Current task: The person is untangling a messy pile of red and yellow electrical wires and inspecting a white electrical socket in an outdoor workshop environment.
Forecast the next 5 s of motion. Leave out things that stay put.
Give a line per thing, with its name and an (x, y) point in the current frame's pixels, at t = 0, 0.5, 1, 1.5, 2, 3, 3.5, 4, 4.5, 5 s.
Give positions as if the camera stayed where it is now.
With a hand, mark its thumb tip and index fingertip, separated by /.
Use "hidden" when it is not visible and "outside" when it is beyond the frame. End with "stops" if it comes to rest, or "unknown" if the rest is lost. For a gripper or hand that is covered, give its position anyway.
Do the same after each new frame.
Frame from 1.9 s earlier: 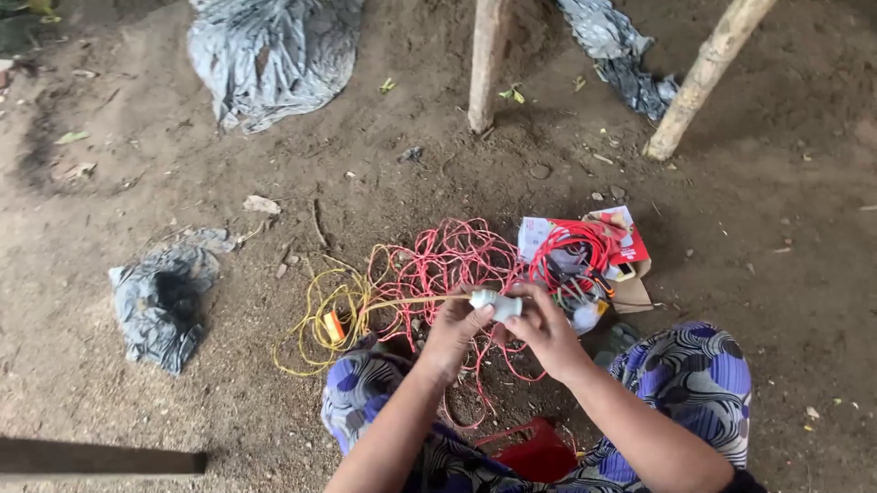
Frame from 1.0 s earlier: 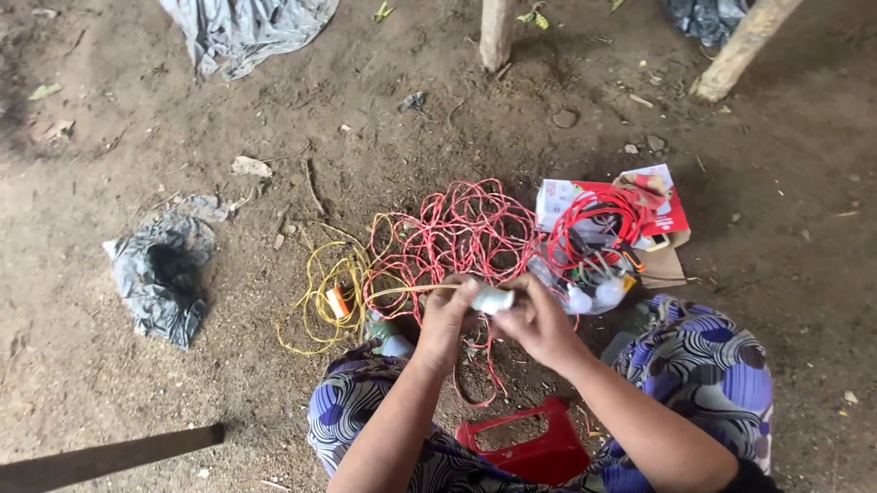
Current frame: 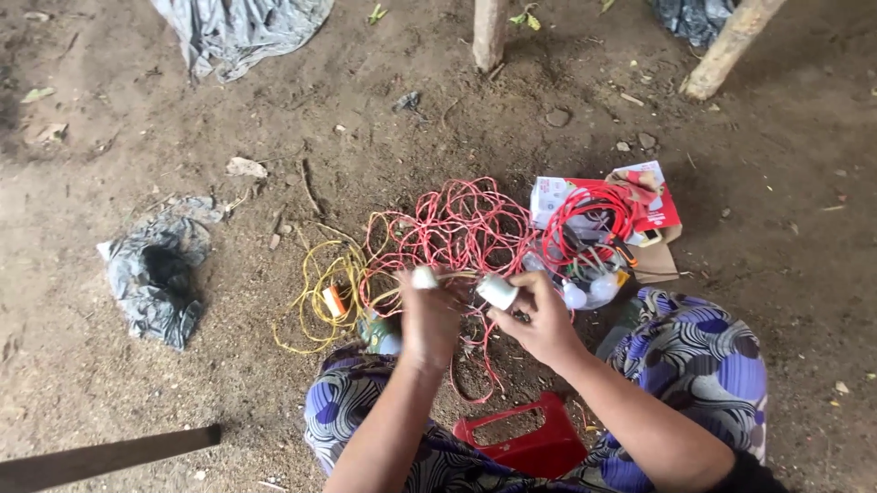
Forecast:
white light bulb socket: (497, 292) (468, 285) (462, 267) (473, 258) (464, 247) (463, 279) (484, 269) (470, 281) (462, 294) (371, 258)
small white socket cap: (423, 278) (371, 309) hidden hidden hidden (354, 336) stops
black and orange screwdriver: (625, 255) (625, 255) (625, 255) (627, 239) (600, 254) (503, 277) (517, 259) (500, 265) (495, 268) (460, 299)
pale yellow electrical cable: (386, 294) (407, 285) (414, 256) (419, 245) (405, 247) (383, 303) (367, 342) (357, 349) (370, 343) (326, 327)
left hand: (392, 267)/(440, 268) (475, 285)/(475, 273) (470, 268)/(470, 258) (483, 257)/(477, 248) (473, 256)/(472, 233) (465, 288)/(462, 244) (430, 291)/(429, 283) (455, 312)/(459, 304) (443, 274)/(462, 269) (348, 258)/(367, 243)
right hand: (495, 318)/(514, 286) (504, 289)/(515, 268) (632, 263)/(634, 264) (611, 239)/(618, 236) (594, 259)/(607, 261) (477, 295)/(467, 259) (484, 296)/(481, 255) (483, 285)/(459, 255) (475, 287)/(461, 256) (464, 318)/(444, 291)

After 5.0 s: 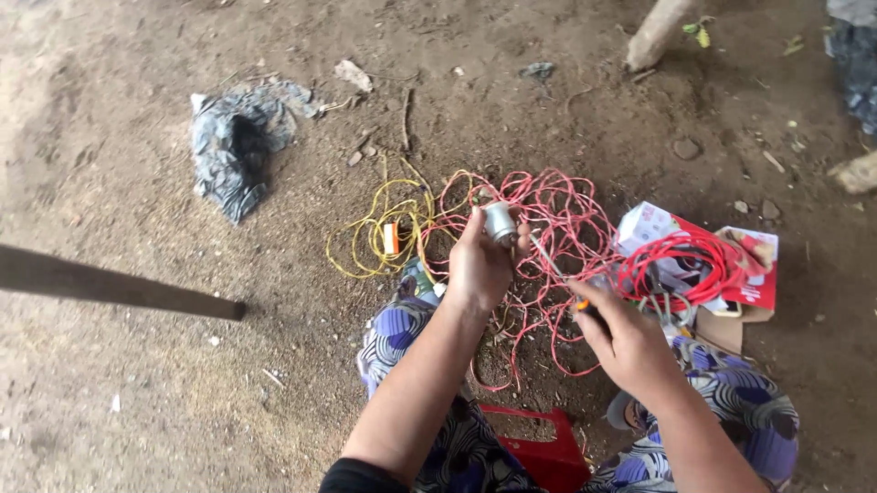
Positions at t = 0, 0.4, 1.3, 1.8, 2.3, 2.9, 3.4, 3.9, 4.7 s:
black and orange screwdriver: (575, 299) (562, 311) (561, 313) (562, 310) (561, 310) (559, 312) (560, 312) (559, 312) (565, 308)
left hand: (477, 210)/(501, 203) (476, 208)/(507, 208) (475, 212)/(495, 203) (481, 212)/(497, 205) (493, 218)/(504, 211) (484, 218)/(493, 216) (489, 218)/(498, 215) (488, 220)/(497, 215) (495, 226)/(503, 224)
right hand: (580, 321)/(571, 286) (567, 330)/(557, 296) (560, 324)/(547, 291) (562, 320)/(551, 289) (561, 318)/(551, 285) (565, 327)/(552, 302) (564, 326)/(551, 300) (565, 325)/(552, 300) (571, 321)/(558, 293)

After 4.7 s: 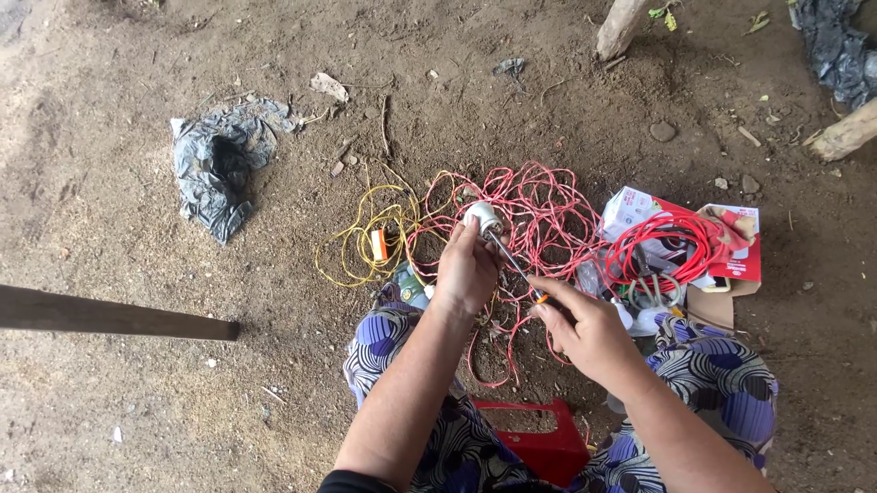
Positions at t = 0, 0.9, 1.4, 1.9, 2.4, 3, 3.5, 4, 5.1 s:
white light bulb socket: (482, 218) (479, 218) (480, 218) (479, 221) (479, 224) (531, 250) (523, 243) stops
black and orange screwdriver: (540, 296) (540, 299) (540, 297) (537, 299) (548, 305) (564, 280) (584, 272) (585, 276) (580, 285)
pale yellow electrical cable: (417, 274) (416, 274) (416, 274) (416, 274) (414, 276) (452, 310) (449, 305) (448, 306) (442, 305)
left hand: (469, 223)/(477, 219) (467, 222)/(476, 219) (469, 222)/(476, 221) (470, 222)/(475, 222) (466, 224)/(474, 226) (523, 246)/(528, 246) (540, 267)/(523, 240) (547, 269)/(522, 243) (541, 272)/(516, 241)
right hand: (546, 308)/(532, 282) (546, 311)/(532, 287) (547, 309)/(533, 285) (541, 307)/(528, 280) (553, 314)/(540, 293) (542, 272)/(550, 268) (552, 270)/(556, 269) (552, 268)/(551, 260) (557, 271)/(554, 262)

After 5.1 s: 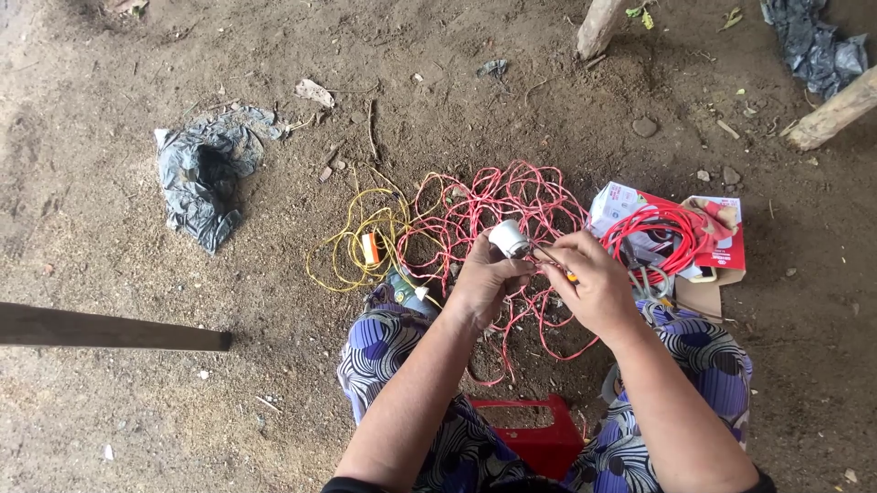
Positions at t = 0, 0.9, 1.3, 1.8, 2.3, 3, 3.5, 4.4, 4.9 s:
black and orange screwdriver: (570, 277) (587, 262) (571, 276) (578, 262) (579, 274) (577, 274) stops
left hand: (531, 266)/(505, 236) (533, 270)/(508, 239) (535, 270)/(511, 241) (540, 270)/(514, 241) (539, 269)/(512, 240) (547, 271)/(525, 243) (541, 267)/(518, 241) stops
right hand: (547, 264)/(543, 255) (565, 255)/(555, 261) (546, 265)/(546, 261) (555, 252)/(548, 276) (552, 259)/(551, 256) (548, 265)/(542, 268) (541, 260)/(544, 255) (545, 261)/(550, 248) (545, 257)/(548, 257)

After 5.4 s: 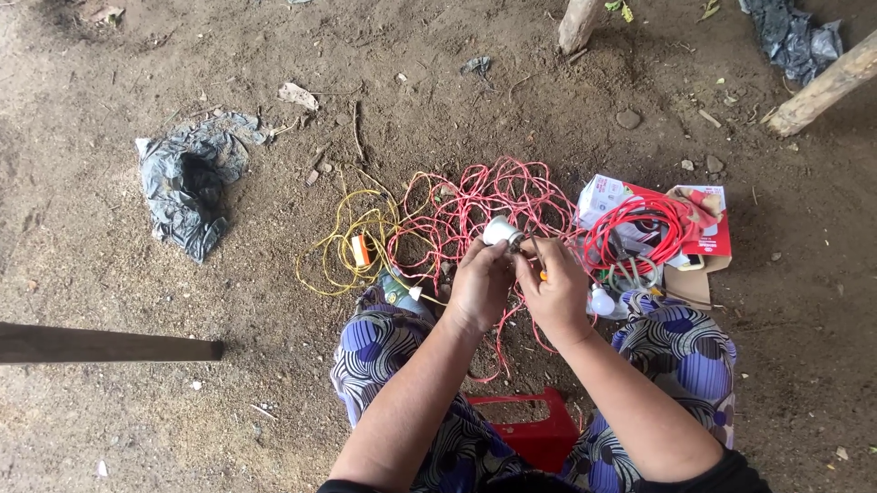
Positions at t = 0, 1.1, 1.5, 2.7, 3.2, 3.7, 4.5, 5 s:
white light bulb socket: (503, 234) (504, 237) (505, 240) (502, 239) (515, 243) (512, 241) (530, 266) (494, 254)
black and orange screwdriver: (543, 274) (544, 269) (543, 267) (549, 271) (553, 265) (560, 263) (551, 291) (547, 279)
left hand: (507, 243)/(504, 233) (509, 245)/(502, 231) (511, 248)/(506, 234) (500, 243)/(504, 235) (514, 246)/(512, 239) (521, 256)/(512, 246) (526, 286)/(521, 241) (498, 254)/(477, 219)
right hand: (518, 255)/(523, 249) (527, 250)/(524, 245) (529, 250)/(527, 247) (524, 249)/(525, 246) (542, 248)/(543, 250) (539, 250)/(536, 248) (541, 256)/(544, 248) (527, 259)/(525, 251)

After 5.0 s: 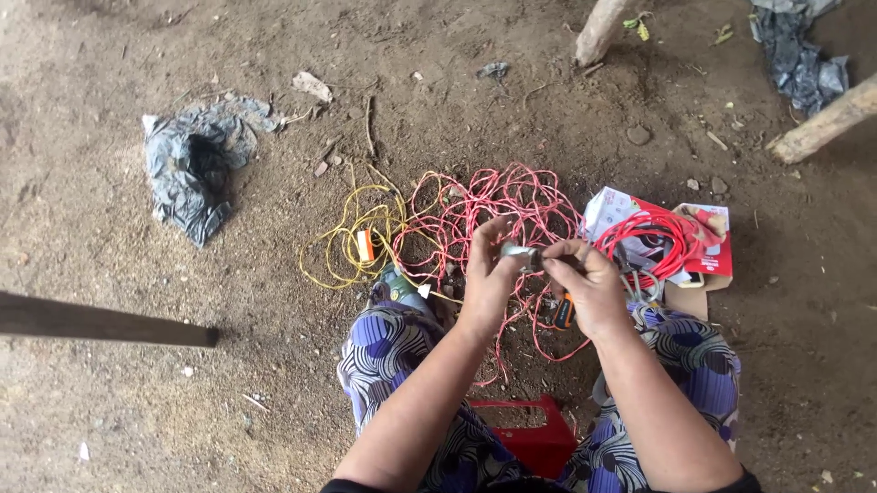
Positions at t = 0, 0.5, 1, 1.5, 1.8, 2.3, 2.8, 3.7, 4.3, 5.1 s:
white light bulb socket: (518, 256) hidden hidden hidden hidden hidden (548, 253) stops
black and orange screwdriver: (569, 285) (591, 278) (593, 284) (588, 287) (590, 282) (586, 277) (606, 272) stops
pale yellow electrical cable: (447, 300) (463, 293) (470, 288) (459, 288) (448, 289) (443, 292) (458, 286) stops
left hand: (525, 255)/(503, 220) (548, 264)/(555, 258) (563, 266)/(557, 263) (569, 273)/(557, 265) (560, 268)/(550, 255) (551, 258)/(540, 250) (555, 278)/(556, 239) (554, 256)/(553, 223) (550, 253)/(539, 242) (552, 265)/(542, 250)
right hand: (549, 263)/(548, 255) (556, 270)/(567, 248) (562, 270)/(572, 248) (561, 276)/(572, 251) (571, 269)/(579, 250) (559, 267)/(562, 258) (571, 259)/(576, 253) (576, 256)/(579, 254) (573, 258)/(576, 256) (570, 259)/(571, 254)

